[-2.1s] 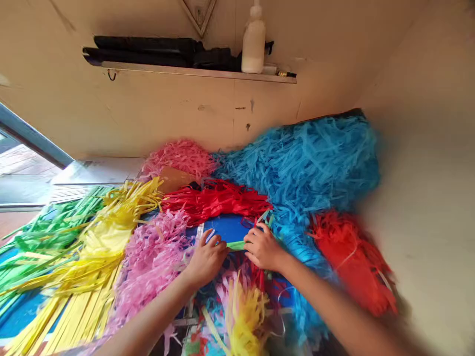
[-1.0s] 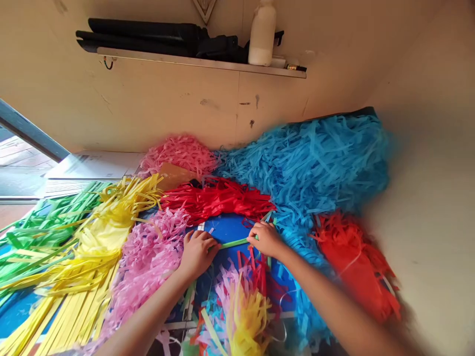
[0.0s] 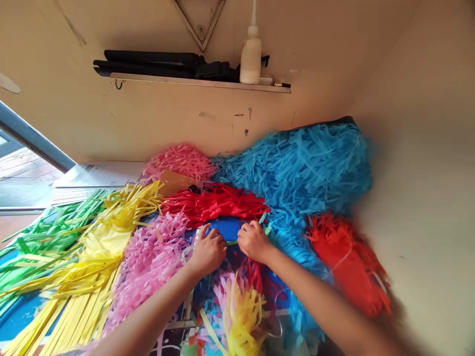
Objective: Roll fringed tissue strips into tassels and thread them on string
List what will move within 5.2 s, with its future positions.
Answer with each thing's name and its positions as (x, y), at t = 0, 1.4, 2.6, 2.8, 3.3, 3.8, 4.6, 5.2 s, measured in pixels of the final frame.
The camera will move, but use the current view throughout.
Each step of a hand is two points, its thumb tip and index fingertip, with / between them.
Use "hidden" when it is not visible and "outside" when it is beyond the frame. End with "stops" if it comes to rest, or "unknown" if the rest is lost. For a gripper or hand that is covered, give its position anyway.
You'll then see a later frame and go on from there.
green fringed tissue tassel: (232, 243) (229, 248) (226, 329) (217, 348) (204, 327) (178, 336) (148, 322) (231, 307)
right hand: (238, 242)/(239, 245) (241, 244)/(240, 246) (237, 334)/(237, 318) (237, 322)/(237, 310) (219, 248)/(217, 251) (220, 225)/(216, 227) (237, 292)/(237, 284) (249, 299)/(246, 289)

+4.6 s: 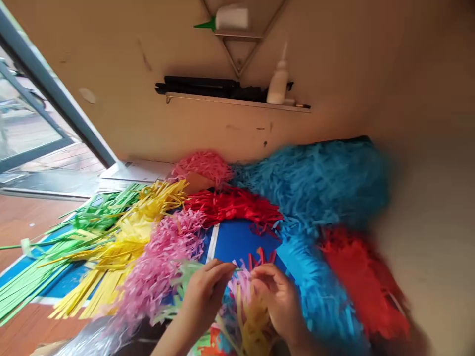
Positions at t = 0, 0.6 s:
green fringed tissue tassel: (186, 287) (251, 291)
left hand: (226, 273)/(234, 271) (263, 287)/(262, 287)
right hand: (257, 279)/(256, 273) (266, 288)/(264, 279)

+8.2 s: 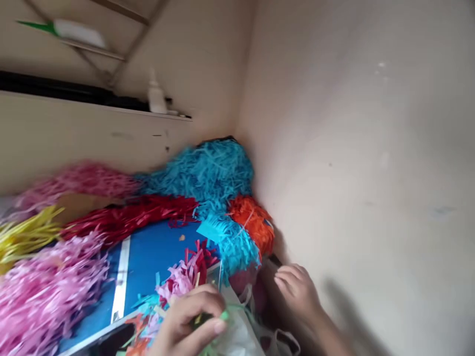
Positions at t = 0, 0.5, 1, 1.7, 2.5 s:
green fringed tissue tassel: (217, 322) (191, 336) (165, 350) (218, 331) outside
white string: hidden (228, 250) (247, 256) (245, 274) (243, 310)
right hand: (281, 276)/(277, 276) (250, 216)/(249, 222) (253, 220)/(250, 223) (216, 305)/(217, 329) (271, 250)/(264, 252)

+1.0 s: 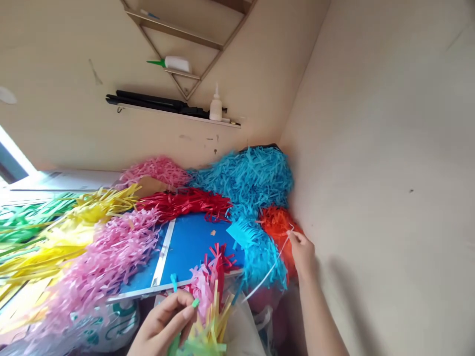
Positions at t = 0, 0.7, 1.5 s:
green fringed tissue tassel: (186, 326) (232, 335) outside
white string: (272, 269) (268, 287) (261, 325)
left hand: (199, 300)/(198, 314) (238, 332)/(233, 345) (200, 352)/outside
right hand: (285, 232)/(281, 235) (234, 306)/(231, 332) (302, 272)/(293, 272)

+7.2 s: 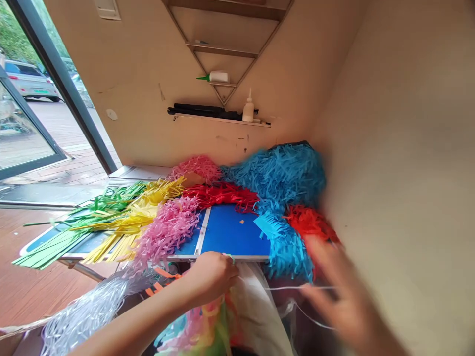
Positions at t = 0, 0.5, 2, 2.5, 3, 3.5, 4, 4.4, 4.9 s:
green fringed tissue tassel: (221, 326) (247, 317) (249, 291) (253, 284) (254, 283) (257, 285) (255, 284) (256, 280) (261, 280)
bunch of multicolored tissue tassels: (202, 321) (234, 296) (238, 284) (241, 275) (239, 273) (238, 278) (239, 277) (237, 276) (240, 280)
white string: (286, 288) hidden hidden hidden hidden hidden (270, 285) (270, 285) hidden
left hand: (235, 276)/(230, 281) (204, 274)/(213, 271) (224, 279)/(231, 277) (229, 275)/(222, 277) (238, 321)/(242, 323) (219, 276)/(223, 281) (225, 277)/(229, 280) (216, 333)/(230, 341) (194, 304)/(199, 310)
right hand: (285, 287)/(272, 264) (259, 264)/(258, 266) (263, 246)/(261, 253) (263, 247)/(260, 250) (262, 244)/(260, 249) (267, 245)/(264, 247) (266, 245)/(264, 246) (269, 245)/(268, 246) (275, 245)/(273, 247)

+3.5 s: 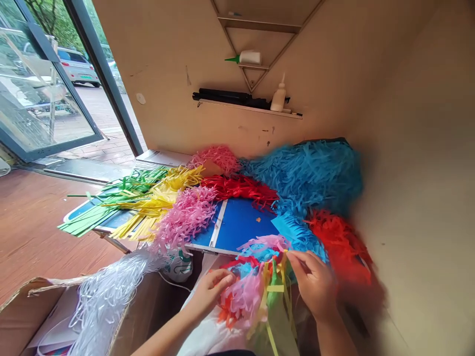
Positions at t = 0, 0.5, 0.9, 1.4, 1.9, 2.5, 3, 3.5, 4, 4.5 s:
green fringed tissue tassel: (275, 295) (272, 294) (274, 289) (279, 289) (248, 301) (265, 311) (250, 305) (275, 283) hidden hidden
bunch of multicolored tissue tassels: (254, 282) (255, 281) (253, 280) (255, 283) (238, 289) (224, 308) (215, 306) (239, 282) (228, 236) (218, 283)
white string: hidden (290, 298) (291, 299) hidden hidden (300, 309) (295, 288) (286, 289) (276, 291) (267, 292)
left hand: (234, 275)/(236, 279) (240, 278)/(243, 280) (230, 343)/(243, 350) (206, 297)/(210, 303) (225, 244)/(225, 236) (271, 283)/(266, 267) (247, 266)/(238, 275) (229, 248)/(230, 255) (250, 241)/(248, 242) unknown
right hand: (291, 254)/(287, 255) (290, 253)/(286, 253) (292, 253)/(290, 253) (299, 254)/(295, 255) (270, 263)/(263, 263) (281, 262)/(272, 267) (304, 248)/(298, 229) (272, 258)/(273, 268) (263, 234)/(261, 239) (258, 238)/(259, 245)

